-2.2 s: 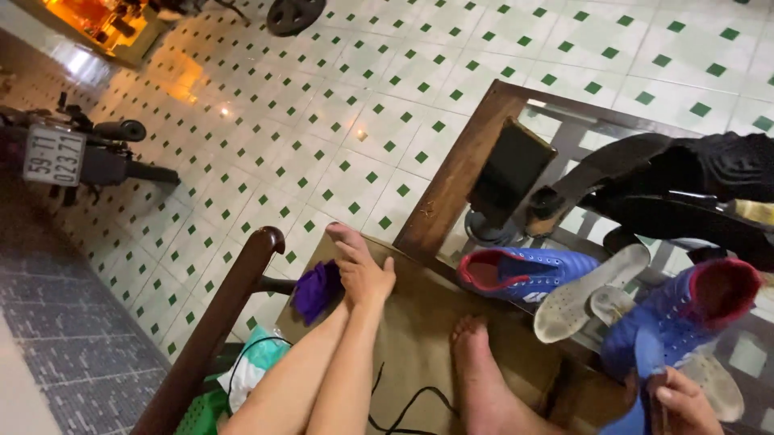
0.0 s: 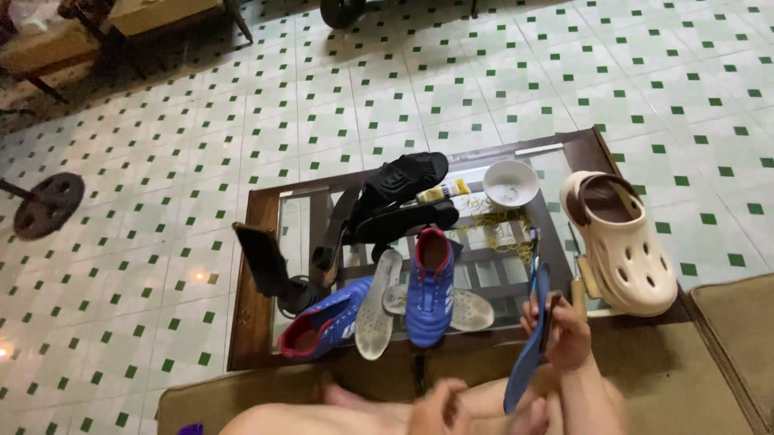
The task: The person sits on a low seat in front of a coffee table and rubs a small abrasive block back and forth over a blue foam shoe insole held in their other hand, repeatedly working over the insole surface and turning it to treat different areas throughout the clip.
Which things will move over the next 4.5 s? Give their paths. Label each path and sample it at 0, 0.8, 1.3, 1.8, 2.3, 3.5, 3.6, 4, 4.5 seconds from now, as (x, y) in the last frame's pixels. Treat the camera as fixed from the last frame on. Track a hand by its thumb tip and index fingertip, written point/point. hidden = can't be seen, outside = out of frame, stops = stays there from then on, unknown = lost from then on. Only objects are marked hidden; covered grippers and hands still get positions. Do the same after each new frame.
blue foam insole: (532, 341) (430, 351) (418, 356) (417, 366) (420, 364) (412, 367) stops
small brown abrasive block: (547, 324) (489, 319) (414, 356) (428, 347) (427, 341) (458, 328) (451, 338) (430, 368) (448, 336)
left hand: (453, 398)/(457, 378) (419, 327)/(456, 336) (414, 326)/(442, 345) (418, 336)/(454, 333) (422, 337)/(454, 335) (407, 337)/(452, 331) (407, 340)/(451, 331) stops
right hand: (556, 310)/(545, 301) (495, 319)/(490, 308) (414, 355)/(413, 345) (426, 345)/(426, 335) (420, 350)/(415, 345) (451, 331)/(449, 328) (435, 356)/(428, 354) (442, 351)/(431, 349) (447, 328)/(442, 333)

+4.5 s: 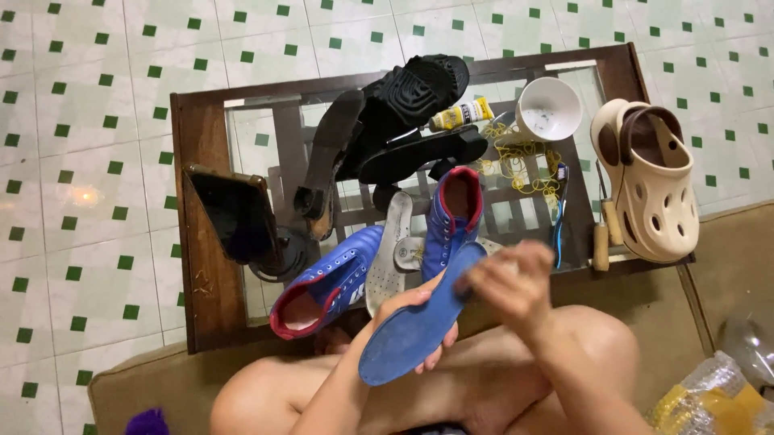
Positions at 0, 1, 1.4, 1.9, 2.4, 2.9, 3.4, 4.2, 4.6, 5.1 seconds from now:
blue foam insole: (424, 318) (423, 315) (424, 319) (430, 324) (425, 327) (431, 326) stops
small brown abrasive block: (468, 282) (442, 311) (454, 288) (476, 264) (462, 289) (487, 256) (472, 282) (466, 281) (478, 268) (479, 268)
left hand: (423, 292)/(463, 272) (422, 290)/(459, 280) (425, 290)/(461, 285) (426, 294)/(465, 287) (428, 296)/(464, 291) (428, 297)/(468, 297) (429, 297)/(465, 275) (430, 303)/(467, 283) (430, 307)/(469, 292) (428, 302)/(467, 277)
right hand: (464, 271)/(462, 280) (447, 294)/(445, 290) (455, 277)/(451, 277) (461, 271)/(463, 265) (449, 297)/(448, 292) (474, 263)/(470, 263) (459, 293)/(455, 290) (452, 294)/(450, 288) (457, 280)/(460, 274) (465, 282)/(459, 279)

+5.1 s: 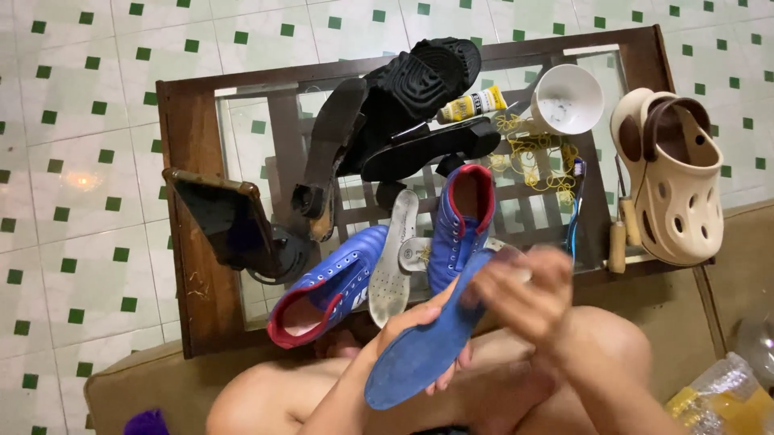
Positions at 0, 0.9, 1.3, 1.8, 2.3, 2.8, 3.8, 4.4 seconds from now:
blue foam insole: (435, 334) (442, 313) (447, 311) (443, 314) (447, 331) (440, 319) (427, 314) (420, 323)
small brown abrasive block: (491, 269) (446, 325) (442, 337) (447, 318) (479, 277) (538, 245) (503, 228) (460, 274)
left hand: (435, 304)/(477, 275) (438, 297)/(461, 259) (440, 294)/(466, 257) (436, 296)/(465, 257) (440, 306)/(466, 271) (430, 306)/(467, 279) (418, 289)/(442, 263) (418, 293)/(449, 278)
right hand: (475, 284)/(469, 282) (443, 343)/(433, 339) (452, 350)/(441, 342) (444, 323)/(435, 324) (483, 275)/(476, 269) (541, 242)/(538, 239) (508, 238)/(498, 224) (475, 288)/(456, 273)

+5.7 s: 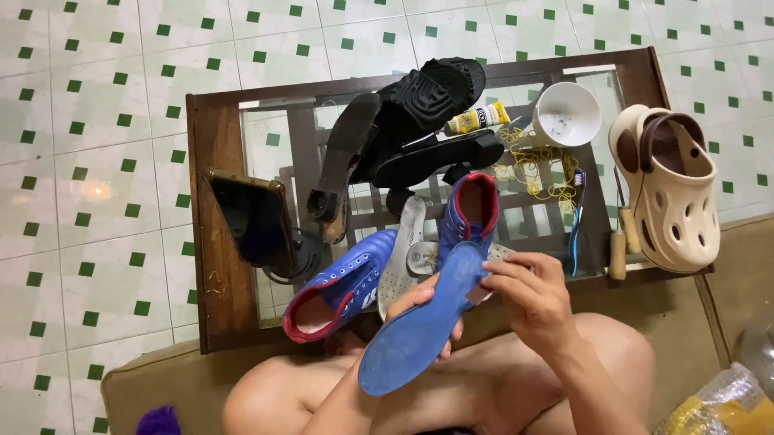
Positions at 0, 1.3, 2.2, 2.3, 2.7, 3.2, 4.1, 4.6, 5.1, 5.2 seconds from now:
blue foam insole: (427, 321) (422, 324) (430, 323) (424, 328) (420, 327) (419, 328) (422, 331) (416, 327) (416, 337) (417, 338)
small brown abrasive block: (483, 286) (447, 307) (456, 282) (440, 314) (452, 300) (448, 313) (474, 277) (441, 312) (463, 287) (459, 293)
left hand: (427, 290)/(463, 280) (430, 296)/(463, 279) (426, 288)/(447, 263) (425, 292)/(454, 270) (422, 292)/(455, 274) (420, 296)/(456, 278) (424, 299)/(462, 290) (424, 299)/(461, 276) (429, 308)/(468, 270) (429, 307)/(467, 270)
right hand: (503, 285)/(484, 278) (441, 309)/(435, 310) (444, 319)/(444, 291) (434, 327)/(430, 315) (437, 312)/(437, 306) (454, 314)/(443, 314) (464, 280)/(468, 278) (446, 309)/(437, 307) (456, 294)/(449, 294) (452, 297)/(448, 295)

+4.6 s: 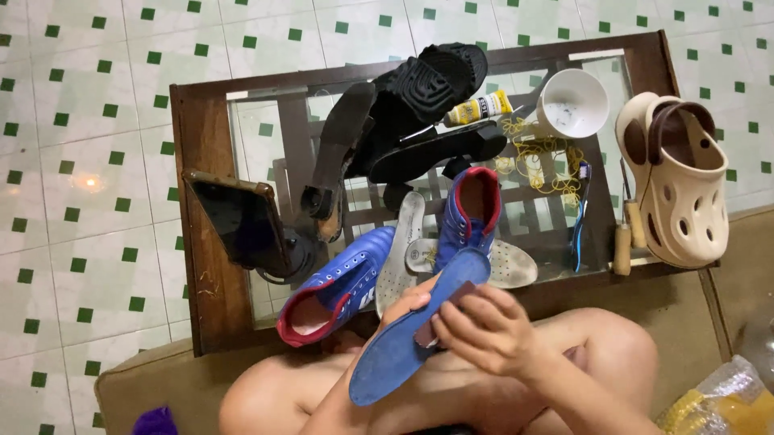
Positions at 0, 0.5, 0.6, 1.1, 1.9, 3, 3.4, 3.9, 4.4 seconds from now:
blue foam insole: (417, 329) (418, 339) (419, 339) (420, 344) (415, 340) (433, 341) (442, 323) (438, 339) (429, 337)
small brown abrasive block: (444, 313) (467, 288) (463, 294) (462, 299) (482, 274) (521, 246) (503, 294) (481, 293) (460, 287)
left hand: (426, 300)/(464, 276) (431, 310)/(471, 269) (431, 309)/(470, 269) (433, 317)/(472, 276) (423, 312)/(469, 269) (428, 320)/(471, 290) (426, 305)/(468, 308) (438, 300)/(469, 300) (435, 299)/(465, 274)
right hand: (448, 309)/(440, 308) (460, 295)/(453, 295) (455, 298)/(451, 296) (456, 300)/(453, 302) (472, 276)/(466, 276) (523, 260)/(523, 242) (507, 306)/(496, 284) (487, 312)/(479, 282) (468, 298)/(455, 281)

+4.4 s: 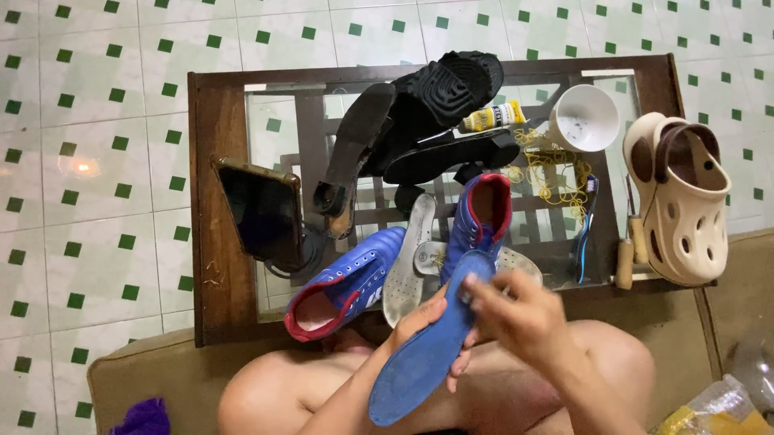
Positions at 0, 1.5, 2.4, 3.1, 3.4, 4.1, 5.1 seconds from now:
blue foam insole: (435, 338) (431, 337) (422, 318) (442, 311) (454, 307) (458, 297) (463, 301)
small brown abrasive block: (469, 289) (477, 261) (524, 334) (566, 300) (557, 299) (545, 307) (545, 277)
left hand: (443, 300)/(472, 277) (446, 301)/(475, 280) (421, 278)/(457, 278) (437, 336)/(443, 275) (446, 334)/(440, 279) (450, 320)/(433, 270) (482, 328)/(453, 283)
right hand: (476, 301)/(465, 282) (482, 279)/(473, 262) (530, 347)/(528, 326) (571, 315)/(562, 304) (565, 309)/(557, 297) (542, 311)/(533, 298) (529, 282)/(534, 269)

